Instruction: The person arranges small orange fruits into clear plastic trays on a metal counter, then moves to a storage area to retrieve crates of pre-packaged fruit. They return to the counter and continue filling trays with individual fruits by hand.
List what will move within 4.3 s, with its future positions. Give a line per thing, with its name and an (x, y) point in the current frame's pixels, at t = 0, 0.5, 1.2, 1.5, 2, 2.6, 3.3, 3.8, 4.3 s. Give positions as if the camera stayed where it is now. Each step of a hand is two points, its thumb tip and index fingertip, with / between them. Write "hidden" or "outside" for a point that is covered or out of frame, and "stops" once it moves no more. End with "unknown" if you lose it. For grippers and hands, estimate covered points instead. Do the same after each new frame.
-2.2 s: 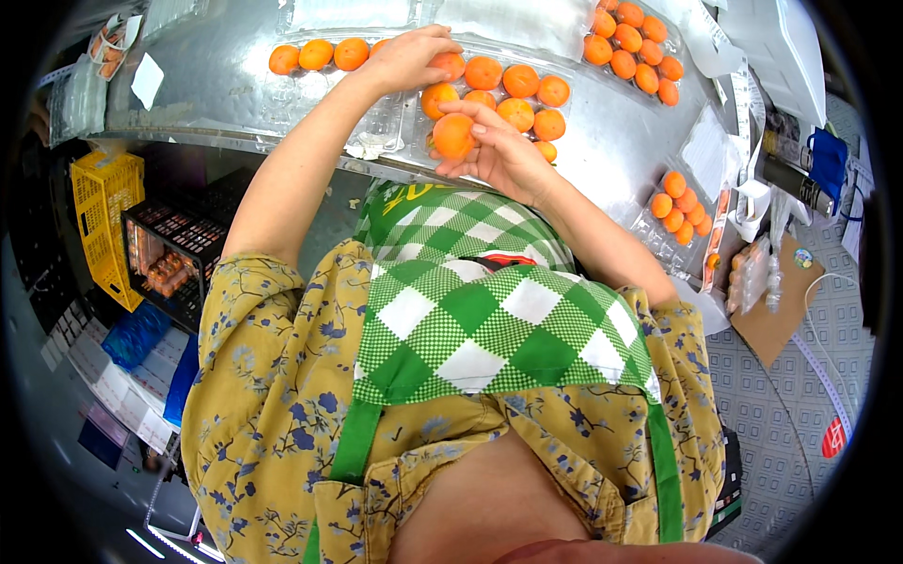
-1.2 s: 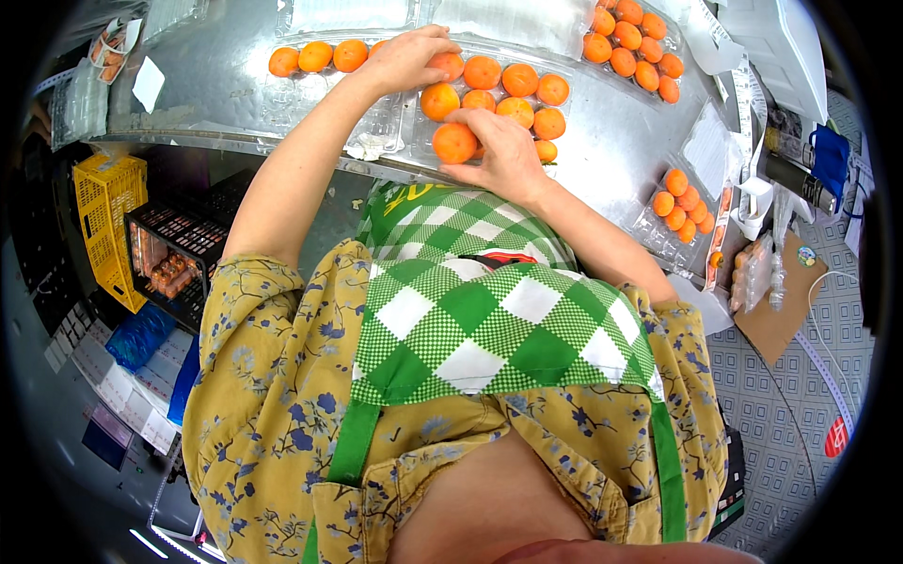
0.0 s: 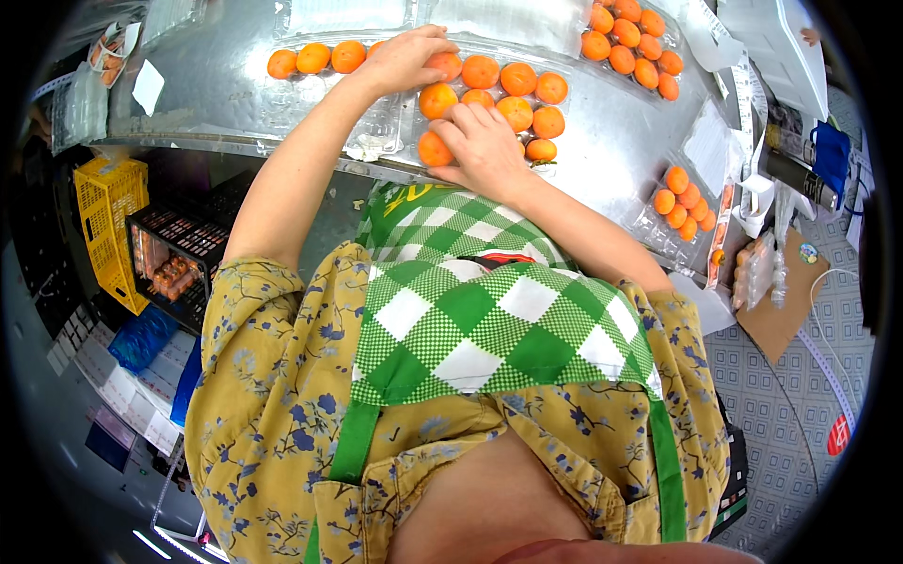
orange persimmon: (518, 79) (518, 79) (518, 79) (518, 79) (518, 79) (518, 80) (526, 76) (523, 101) (516, 112)
right hand: (439, 168)/(437, 128) (434, 146)/(429, 130) (521, 132)/(531, 103) (517, 130)/(530, 106) (514, 132)/(525, 101) (512, 92)/(532, 69) (520, 92)/(534, 56) (537, 105)/(518, 71) (507, 140)/(505, 86)

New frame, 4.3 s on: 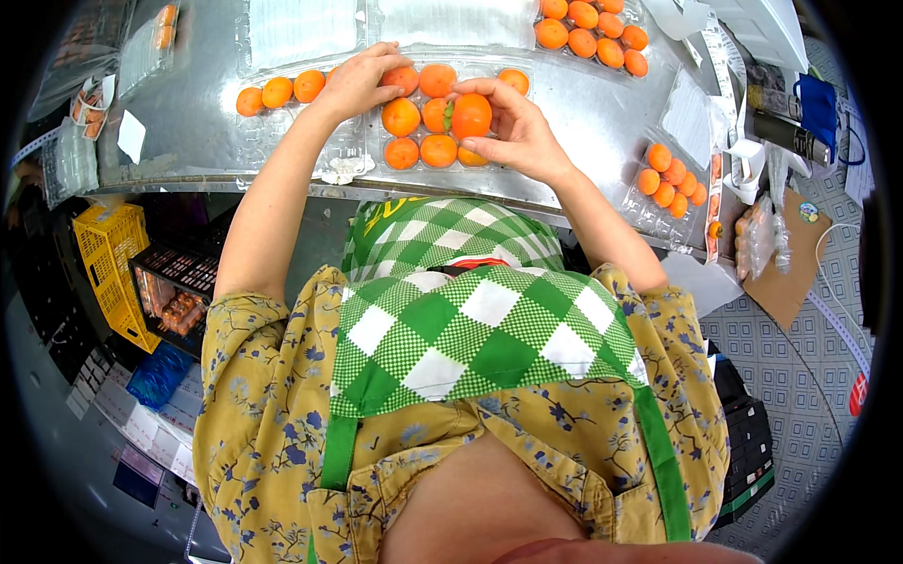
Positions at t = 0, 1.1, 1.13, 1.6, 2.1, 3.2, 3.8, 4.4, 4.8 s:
orange persimmon: (470, 116) (487, 113) (487, 113) (505, 99) (504, 47) (509, 48) (510, 48) (500, 53) (502, 55)
reddish-orange persimmon: (436, 116) (436, 116) (436, 116) (436, 116) (436, 116) (442, 121) (444, 111) (424, 54) (420, 54)
left hand: (398, 88)/(408, 61) (388, 93)/(407, 61) (388, 92)/(407, 61) (397, 91)/(415, 57) (411, 90)/(428, 58) (424, 135)/(451, 106) (437, 125)/(449, 87) (430, 67)/(426, 36) (425, 68)/(422, 35)
right hand: (466, 145)/(457, 91) (486, 118)/(476, 88) (485, 121)/(476, 88) (504, 113)/(499, 77) (507, 40)/(508, 26) (513, 39)/(503, 29) (513, 41)/(503, 33) (496, 72)/(491, 32) (496, 52)/(491, 35)

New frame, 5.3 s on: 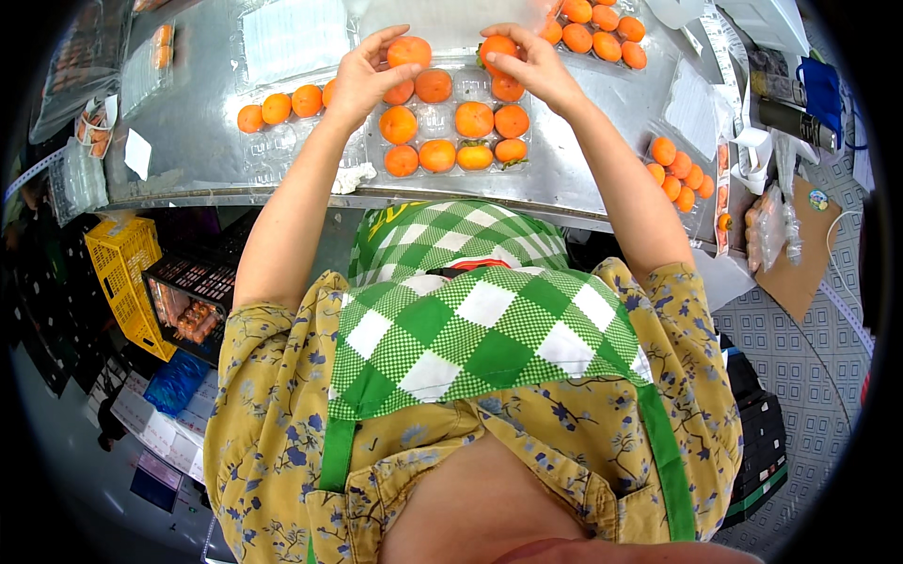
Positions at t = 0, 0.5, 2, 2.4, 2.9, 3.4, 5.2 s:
orange persimmon: (498, 54) (474, 78) (475, 88) stops
reddish-orange persimmon: (409, 54) (401, 51) (439, 121) (439, 123) (439, 122) (438, 121) (434, 81)
left hand: (418, 67)/(409, 32) (405, 59)/(401, 32) (431, 133)/(435, 116) (434, 139)/(440, 119) (434, 132)/(448, 117) (421, 132)/(432, 114) (411, 71)/(417, 40)
right hand: (489, 60)/(485, 37) (483, 91)/(465, 60) (498, 56)/(488, 27) (495, 59)/(486, 32) (493, 59)/(485, 30) (495, 61)/(486, 34) (445, 93)/(442, 66)

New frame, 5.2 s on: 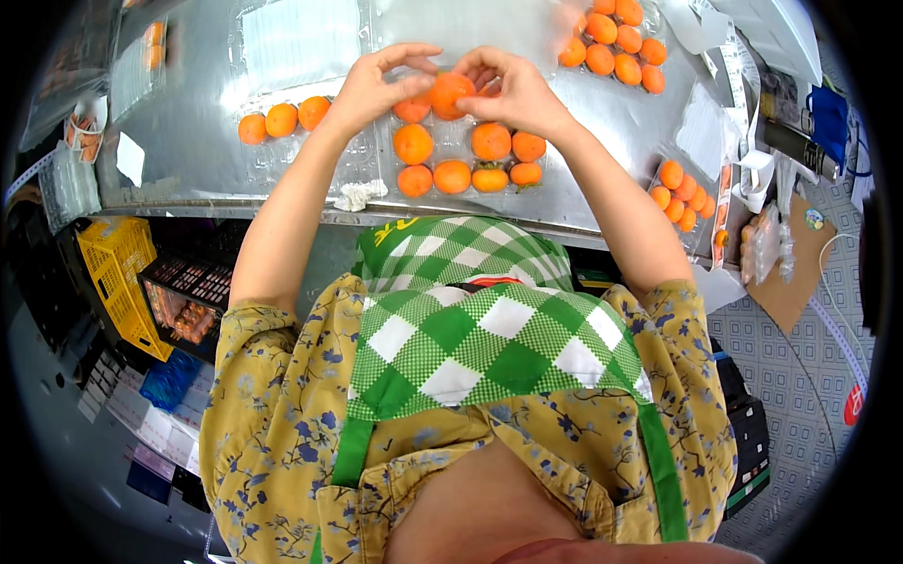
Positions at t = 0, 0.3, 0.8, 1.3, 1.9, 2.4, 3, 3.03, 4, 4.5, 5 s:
reddish-orange persimmon: (451, 94) (436, 59) (431, 59) (431, 56) (425, 56) (428, 50) (426, 47) (425, 47) (431, 45) (425, 52) (424, 53)
orange persimmon: (529, 145) (529, 145) (529, 145) (529, 145) (529, 145) (529, 145) (571, 146) (571, 145) (526, 142) stops
left hand: (430, 84)/(436, 52) (428, 83)/(432, 40) (421, 77)/(425, 37) (421, 72)/(426, 31) (428, 58)/(432, 33) (432, 47)/(436, 28) (431, 44)/(433, 26) (431, 43)/(433, 26) (436, 41)/(440, 25) (426, 48)/(432, 32) (424, 50)/(429, 32)
right hand: (463, 108)/(460, 80) (440, 73)/(455, 39) (424, 45)/(433, 40) (444, 48)/(439, 38) (459, 65)/(461, 43) (538, 166)/(548, 134) (578, 145)/(554, 135) (582, 145)/(554, 136) (498, 158)/(505, 122) (502, 151)/(500, 121) (545, 136)/(556, 114)

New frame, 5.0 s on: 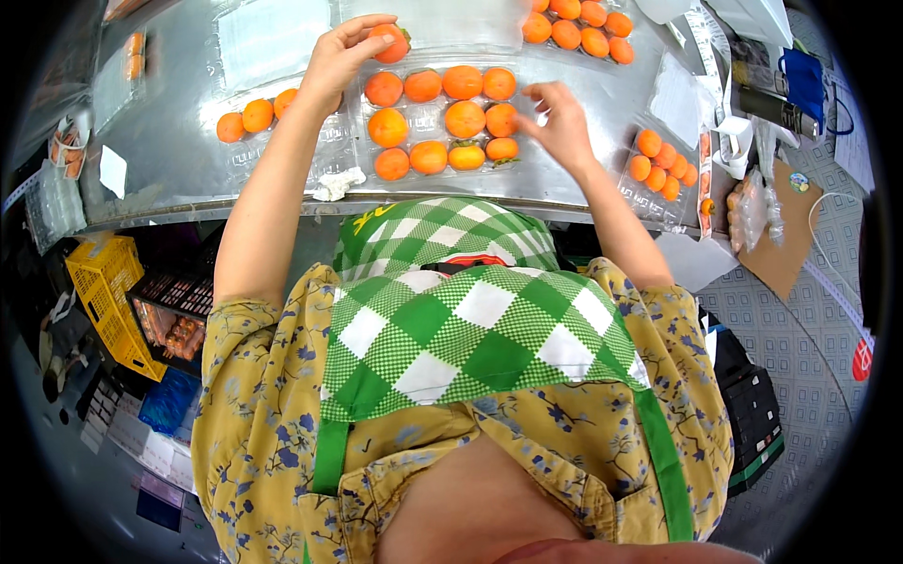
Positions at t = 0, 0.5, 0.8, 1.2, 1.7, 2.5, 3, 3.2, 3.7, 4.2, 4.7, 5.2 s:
reddish-orange persimmon: (389, 42) (382, 46) (379, 46) (371, 47) (360, 45) (382, 44) (240, 70) hidden hidden hidden hidden hidden
orange persimmon: (501, 120) (497, 118) (557, 125) (614, 167) (680, 200) stops
orange persimmon: (498, 85) (498, 85) (498, 85) (498, 85) (498, 85) (498, 85) (498, 85) (498, 85) (498, 85) (498, 85) (498, 88) (544, 95)
left hand: (389, 39)/(393, 23) (385, 38)/(388, 24) (376, 39)/(379, 25) (368, 39)/(371, 26) (358, 36)/(363, 24) (384, 42)/(388, 24) (226, 67)/(250, 43) unknown
right hand: (517, 116)/(526, 93) (493, 134)/(510, 103) (572, 133)/(547, 108) (627, 167)/(603, 136) (667, 195)/(683, 194) (609, 118)/(621, 98) (461, 79)/(459, 45) (470, 78)/(471, 45) (459, 44)/(461, 28) (528, 121)/(534, 116) (501, 112)/(504, 74) (560, 106)/(534, 81)

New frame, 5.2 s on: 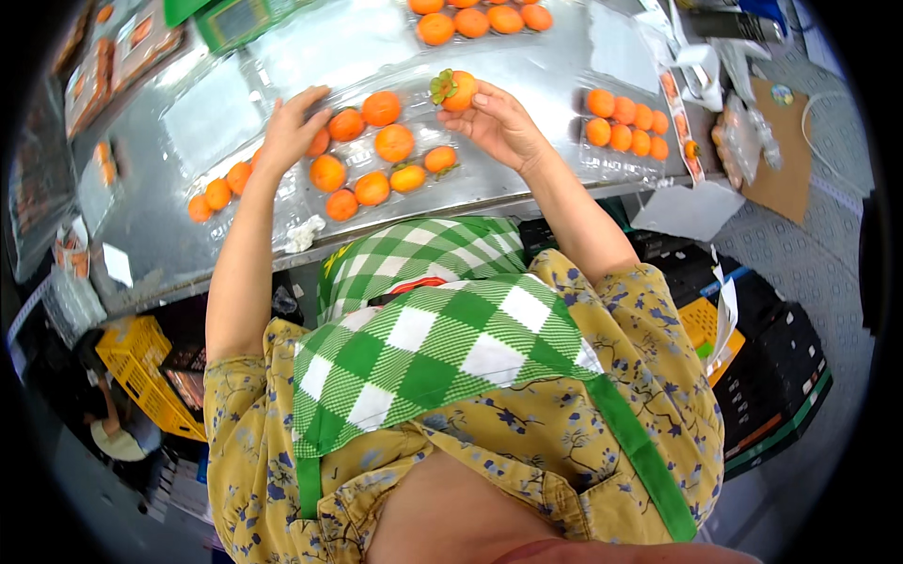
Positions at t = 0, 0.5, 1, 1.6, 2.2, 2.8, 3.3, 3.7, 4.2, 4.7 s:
orange persimmon: (454, 90) (610, 153) (598, 165) (601, 157) stops
orange persimmon: (372, 188) (372, 188) (372, 188) (372, 188) (372, 188) (372, 188) (372, 188) (433, 176) (449, 168) (442, 189)
left hand: (325, 111)/(324, 91) (317, 115)/(319, 94) (314, 116)/(316, 95) (310, 105)/(314, 87) (308, 118)/(309, 98) (316, 123)/(319, 97) (368, 118)/(375, 95) (366, 116)/(373, 92) (340, 123)/(342, 99) (329, 126)/(329, 99)
right hand: (475, 95)/(446, 78) (601, 160)/(617, 146) (589, 171)/(608, 160) (496, 140)/(504, 142) (427, 131)/(439, 96) (393, 209)/(378, 179) (435, 192)/(440, 150) (441, 195)/(439, 163) (458, 203)/(451, 148) (461, 190)/(440, 178)

